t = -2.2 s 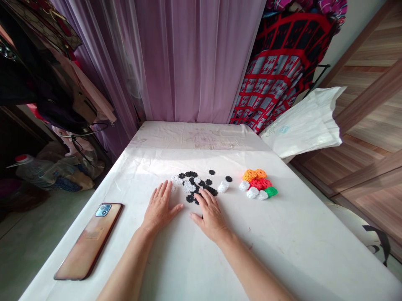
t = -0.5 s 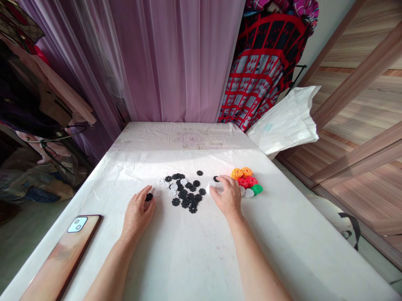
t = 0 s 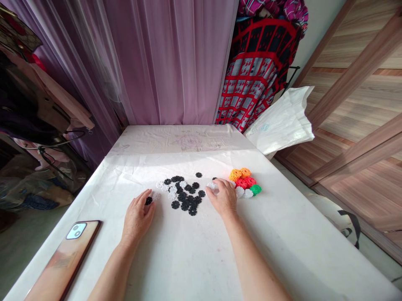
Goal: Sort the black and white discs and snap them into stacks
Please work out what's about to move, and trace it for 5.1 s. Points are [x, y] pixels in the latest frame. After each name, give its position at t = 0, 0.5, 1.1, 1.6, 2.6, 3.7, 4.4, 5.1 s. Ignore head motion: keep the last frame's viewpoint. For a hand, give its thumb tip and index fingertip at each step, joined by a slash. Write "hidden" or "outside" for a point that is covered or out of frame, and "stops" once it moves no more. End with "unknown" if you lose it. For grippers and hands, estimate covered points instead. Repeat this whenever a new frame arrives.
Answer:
white disc: [183, 184] [183, 184] [182, 185] [183, 185] [215, 186] hidden hidden hidden
white disc: hidden hidden hidden hidden [173, 190] [179, 191] [215, 187] hidden
right hand: [208, 187]/[211, 183] [209, 186]/[211, 181] [184, 186]/[185, 186] [184, 187]/[185, 186] [212, 188]/[214, 184] [178, 193]/[177, 188] [212, 187]/[212, 180] [173, 198]/[177, 195]

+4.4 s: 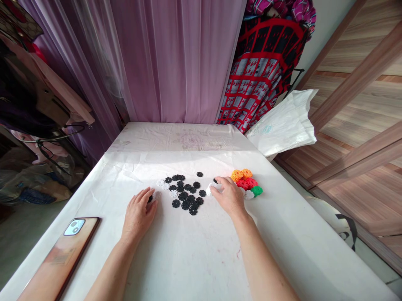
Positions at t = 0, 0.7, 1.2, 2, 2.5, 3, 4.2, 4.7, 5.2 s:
white disc: [173, 194] [174, 193] [188, 191] [213, 187] hidden hidden hidden hidden hidden
white disc: [165, 185] [165, 185] [165, 185] [165, 185] [166, 187] [167, 185] [213, 186] hidden hidden
left hand: [154, 200]/[154, 190] [155, 200]/[156, 191] [155, 200]/[155, 190] [154, 200]/[155, 191] [153, 200]/[154, 192] [150, 199]/[150, 192] [150, 199]/[151, 192] [150, 199]/[151, 192] [145, 198]/[145, 192]
right hand: [213, 186]/[213, 180] [173, 196]/[177, 194] [187, 192]/[187, 188] [210, 189]/[208, 187] [165, 189]/[170, 186] [166, 190]/[170, 185] [228, 193]/[222, 191] [225, 192]/[218, 194] [165, 187]/[163, 180]

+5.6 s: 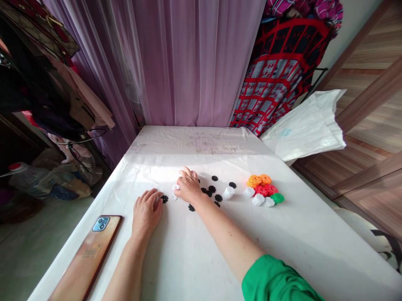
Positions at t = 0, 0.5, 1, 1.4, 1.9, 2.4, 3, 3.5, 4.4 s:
white disc: [177, 188] [230, 187] [230, 189] hidden hidden hidden hidden hidden hidden
white disc: [174, 197] [174, 197] [174, 197] [174, 197] [173, 198] [214, 198] [235, 190] hidden hidden
right hand: [175, 190]/[177, 186] [229, 190]/[230, 187] [232, 191]/[232, 190] [227, 191]/[222, 190] [170, 202]/[174, 195] [212, 201]/[211, 196] [233, 190]/[232, 186] [240, 194]/[233, 192] [225, 196]/[229, 196]

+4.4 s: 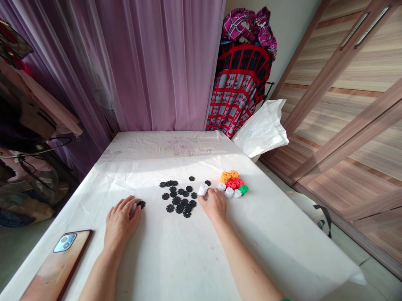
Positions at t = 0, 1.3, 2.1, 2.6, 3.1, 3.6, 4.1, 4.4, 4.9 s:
stack of white discs: [203, 191] [215, 191] [217, 189] stops
black disc: [141, 204] [141, 204] [141, 204] [141, 204] [141, 204] [151, 205] hidden hidden hidden
left hand: [137, 205]/[139, 201] [138, 205]/[139, 200] [138, 206]/[139, 201] [137, 206]/[139, 201] [137, 206]/[139, 201] [157, 211]/[151, 196] [181, 212]/[169, 190] [182, 199]/[171, 181] [181, 206]/[171, 189]
right hand: [202, 194]/[206, 195] [214, 210]/[209, 205] [218, 203]/[213, 198] [215, 201]/[211, 197] [204, 205]/[197, 198] [177, 185]/[179, 175] [179, 182]/[174, 178] [187, 184]/[188, 176] [195, 198]/[188, 190]

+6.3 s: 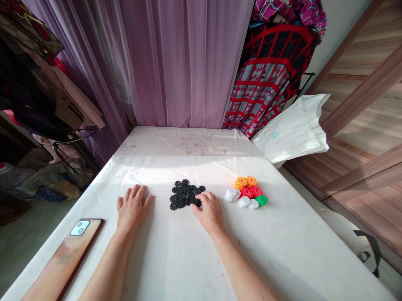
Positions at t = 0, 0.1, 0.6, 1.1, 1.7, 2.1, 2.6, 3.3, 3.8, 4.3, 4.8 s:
black disc: hidden [197, 202] [197, 202] [203, 202] [207, 201] [206, 201] hidden hidden hidden hidden hidden
black disc: [202, 189] [202, 189] [202, 189] [202, 189] [202, 189] [202, 189] [205, 193] [207, 201] [207, 201] hidden hidden
black disc: hidden hidden hidden hidden hidden hidden [200, 193] [200, 193] [200, 193] [201, 193] [210, 201]
right hand: [196, 203]/[195, 199] [200, 203]/[201, 198] [202, 206]/[202, 198] [204, 204]/[204, 201] [209, 204]/[209, 202] [200, 195]/[201, 187] [204, 196]/[205, 192] [208, 204]/[208, 201] [203, 196]/[204, 191] [201, 194]/[202, 191] [211, 204]/[211, 201]

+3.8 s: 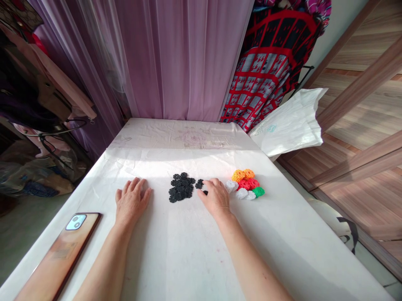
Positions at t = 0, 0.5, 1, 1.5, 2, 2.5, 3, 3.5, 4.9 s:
black disc: [199, 186] [199, 186] [208, 194] [206, 194] [206, 194] [206, 194] [206, 194] hidden hidden
black disc: [201, 181] [201, 181] [201, 181] [201, 181] [200, 182] [197, 186] [199, 184] [205, 192] hidden
right hand: [201, 189]/[202, 184] [199, 187]/[200, 184] [209, 196]/[208, 193] [207, 194]/[207, 189] [199, 183]/[201, 181] [202, 185]/[201, 183] [200, 188]/[199, 183] [208, 196]/[207, 191] [179, 202]/[177, 193]

